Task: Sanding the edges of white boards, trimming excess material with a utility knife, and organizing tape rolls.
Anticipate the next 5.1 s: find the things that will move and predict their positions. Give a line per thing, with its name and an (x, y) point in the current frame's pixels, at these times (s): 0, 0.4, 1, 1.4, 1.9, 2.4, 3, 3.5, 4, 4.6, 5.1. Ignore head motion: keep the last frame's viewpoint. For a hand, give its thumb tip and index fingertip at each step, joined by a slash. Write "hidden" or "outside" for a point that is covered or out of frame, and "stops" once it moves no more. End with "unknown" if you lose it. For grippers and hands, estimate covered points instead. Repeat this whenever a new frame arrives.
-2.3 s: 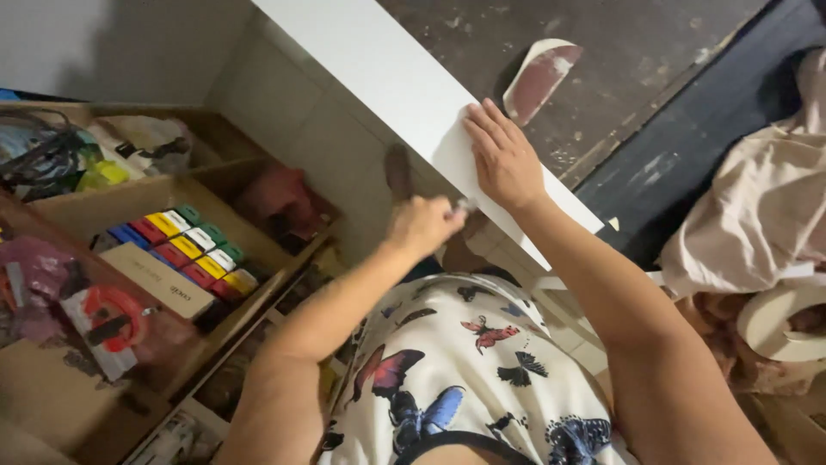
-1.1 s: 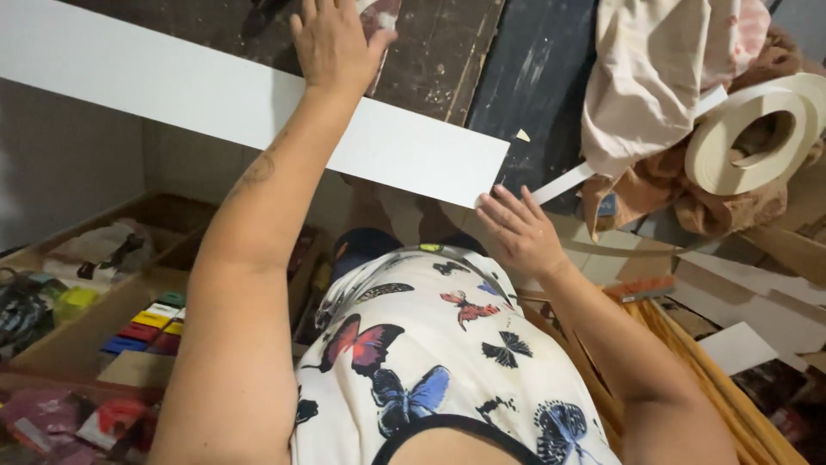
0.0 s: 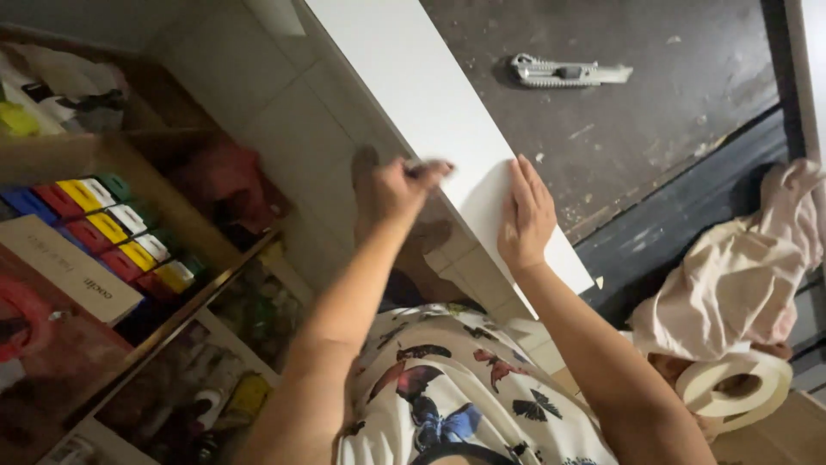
long white board: (432, 110) (432, 110) (432, 110) (432, 110) (432, 110) (454, 67) (449, 31) (433, 9) outside (487, 62) (460, 37)
folded red sandpaper: (429, 169) (383, 116) outside outside outside outside stops
left hand: (454, 168)/(417, 181) (404, 112)/(387, 122) outside outside outside (483, 144)/(498, 118) outside (406, 0)/outside outside outside outside
right hand: (512, 196)/(514, 164) (480, 198)/(500, 157) (475, 199)/(492, 162) (475, 201)/(493, 161) (460, 217)/(491, 151) (511, 192)/(524, 161) (606, 293)/(625, 296) (466, 113)/(513, 69) (587, 233)/(610, 254) (649, 293)/(649, 292) (640, 291)/(630, 303)

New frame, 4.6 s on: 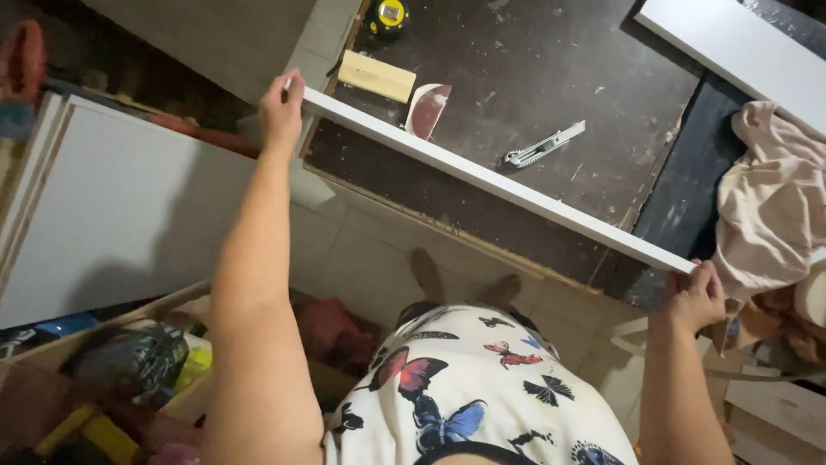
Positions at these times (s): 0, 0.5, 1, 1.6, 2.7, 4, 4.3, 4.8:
long white board: (490, 178) (465, 175) (465, 189) (468, 209) (460, 198) stops
utility knife: (543, 146) (543, 146) (543, 146) (543, 146) (571, 252) (248, 190) (259, 181) (266, 170)
left hand: (299, 77)/(301, 73) (281, 76)/(292, 75) (281, 97)/(280, 91) (287, 157)/(289, 144) (555, 265)/(571, 238) (236, 179)/(254, 192) (245, 178)/(260, 183) (250, 171)/(264, 181)
right hand: (705, 264)/(705, 262) (695, 267)/(695, 278) (679, 270)/(685, 277) (657, 297)/(675, 288) (590, 254)/(596, 247) (270, 165)/(263, 141) (255, 159)/(250, 141) (266, 150)/(264, 151)

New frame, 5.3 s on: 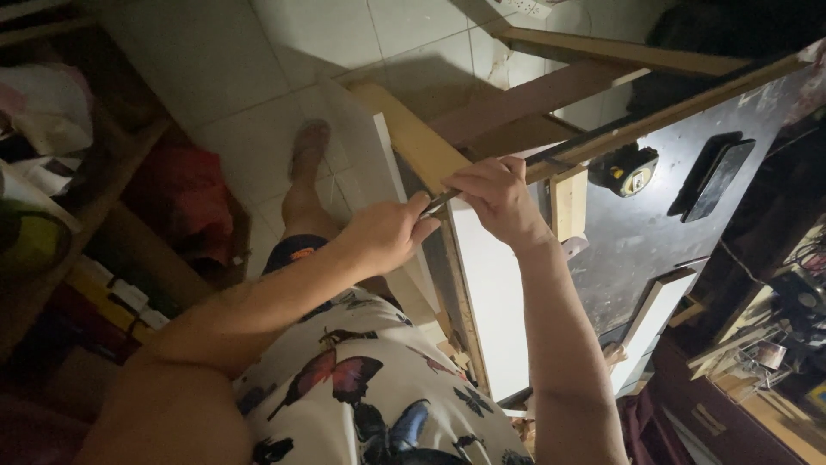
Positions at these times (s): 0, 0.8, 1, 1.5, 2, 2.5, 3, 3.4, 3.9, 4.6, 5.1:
long white board: (494, 287) (494, 287) (494, 287) (494, 287) (494, 287) (494, 287) (494, 287) (494, 287) (494, 287) (483, 298) (540, 351)
utility knife: (436, 203) (436, 202) (439, 204) (436, 201) (438, 203) (433, 196) (399, 185) (462, 252) (562, 332) (554, 318) (554, 318)
left hand: (430, 222)/(421, 218) (430, 216)/(425, 210) (437, 219)/(427, 214) (433, 213)/(425, 211) (435, 219)/(425, 216) (425, 210)/(420, 203) (410, 201)/(402, 192) (495, 260)/(489, 240) (463, 292)/(474, 280) (459, 308)/(525, 290) (514, 378)/(587, 358)
right hand: (455, 196)/(449, 183) (453, 195)/(449, 182) (454, 196)/(448, 180) (451, 196)/(448, 178) (451, 198)/(445, 179) (453, 201)/(463, 170) (455, 196)/(457, 195) (429, 292)/(443, 256) (545, 347)/(554, 349) (480, 372)/(529, 349) (518, 410)/(580, 415)

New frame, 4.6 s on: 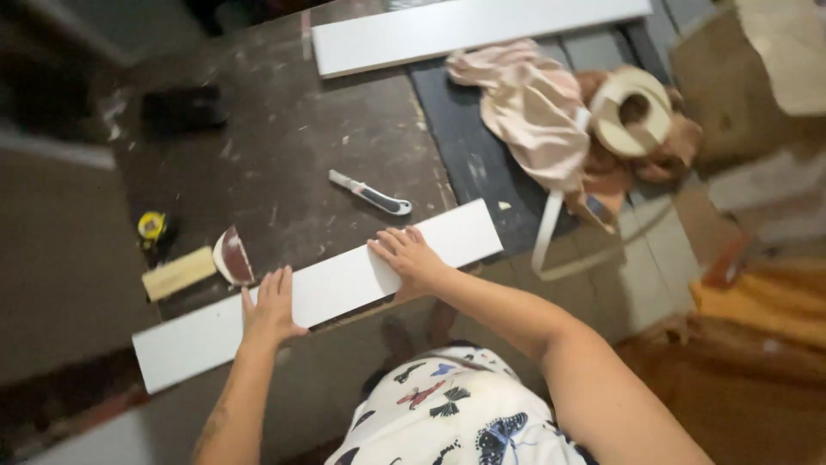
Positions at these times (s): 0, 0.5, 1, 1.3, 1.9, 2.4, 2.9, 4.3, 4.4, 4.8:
long white board: (329, 288) (325, 260) (429, 44) (478, 17) (494, 15) (499, 14) (544, 1) (549, 10) stops
long white board: (478, 26) (478, 26) (478, 26) (478, 26) (478, 26) (494, 43) (535, 28) (519, 36) stops
left hand: (304, 333)/(288, 267) (321, 310)/(285, 235) (418, 99)/(399, 16) (472, 54)/outside (479, 45)/outside (485, 44)/outside (538, 30)/outside (548, 312)/(541, 284) (571, 295)/(564, 276) (630, 246)/(600, 226)
right hand: (400, 300)/(370, 244) (425, 269)/(392, 208) (546, 158)/(555, 124) (613, 194)/(617, 181) (624, 195)/(623, 188) (624, 193)/(622, 189) (628, 187)/(627, 179) (582, 328)/(576, 310) (601, 306)/(595, 288) (639, 195)/(639, 174)

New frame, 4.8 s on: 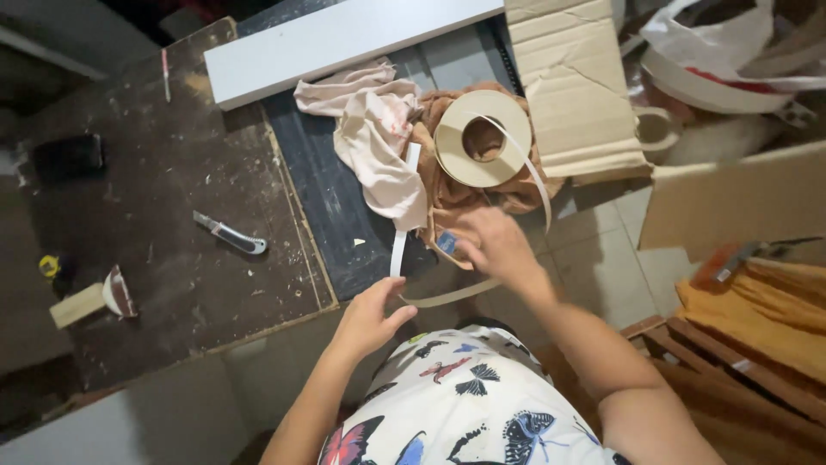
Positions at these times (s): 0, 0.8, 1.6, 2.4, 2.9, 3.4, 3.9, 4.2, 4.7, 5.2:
large white edge tape roll: (483, 138) (478, 144) (311, 362) (167, 405) outside (183, 456) (117, 435) outside outside (74, 450)
left hand: (416, 310)/(404, 281) (421, 282)/(415, 260) (242, 366)/(260, 331) outside/(94, 391) outside outside outside outside outside outside
right hand: (455, 245)/(456, 222) (460, 191)/(471, 163) (332, 376)/(289, 360) outside (258, 417)/(254, 424) (242, 394)/(230, 392) (159, 448)/(149, 395) outside/(66, 446) (151, 438)/(135, 422) (174, 441)/(95, 451)

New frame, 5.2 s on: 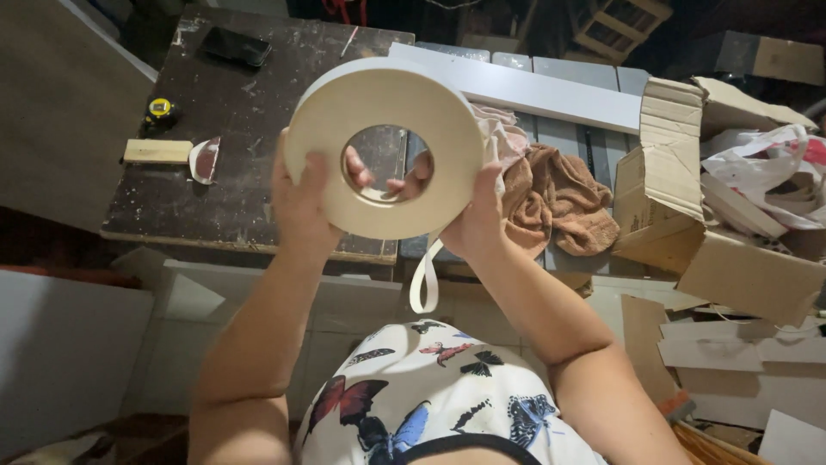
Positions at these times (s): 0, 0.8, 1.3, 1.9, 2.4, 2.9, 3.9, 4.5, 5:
large white edge tape roll: (385, 151) (357, 169) (405, 240) (446, 262) (530, 350) (559, 328) (771, 171) (792, 142) (744, 200)
small beige tape roll: hidden hidden hidden (704, 219) (704, 219) (704, 219) outside outside (801, 290)
left hand: (317, 145)/(327, 140) (255, 140)/(307, 162) (392, 214)/(382, 207) (433, 263)/(428, 247) (517, 338)/(511, 332) (537, 323)/(525, 339) outside/(721, 161) (792, 231)/(780, 206) (777, 226)/(715, 225)
right hand: (500, 160)/(433, 145) (449, 171)/(397, 161) (443, 220)/(427, 237) (541, 263)/(523, 228) (530, 366)/(529, 338) (649, 345)/(639, 273) outside outside outside/(823, 285)

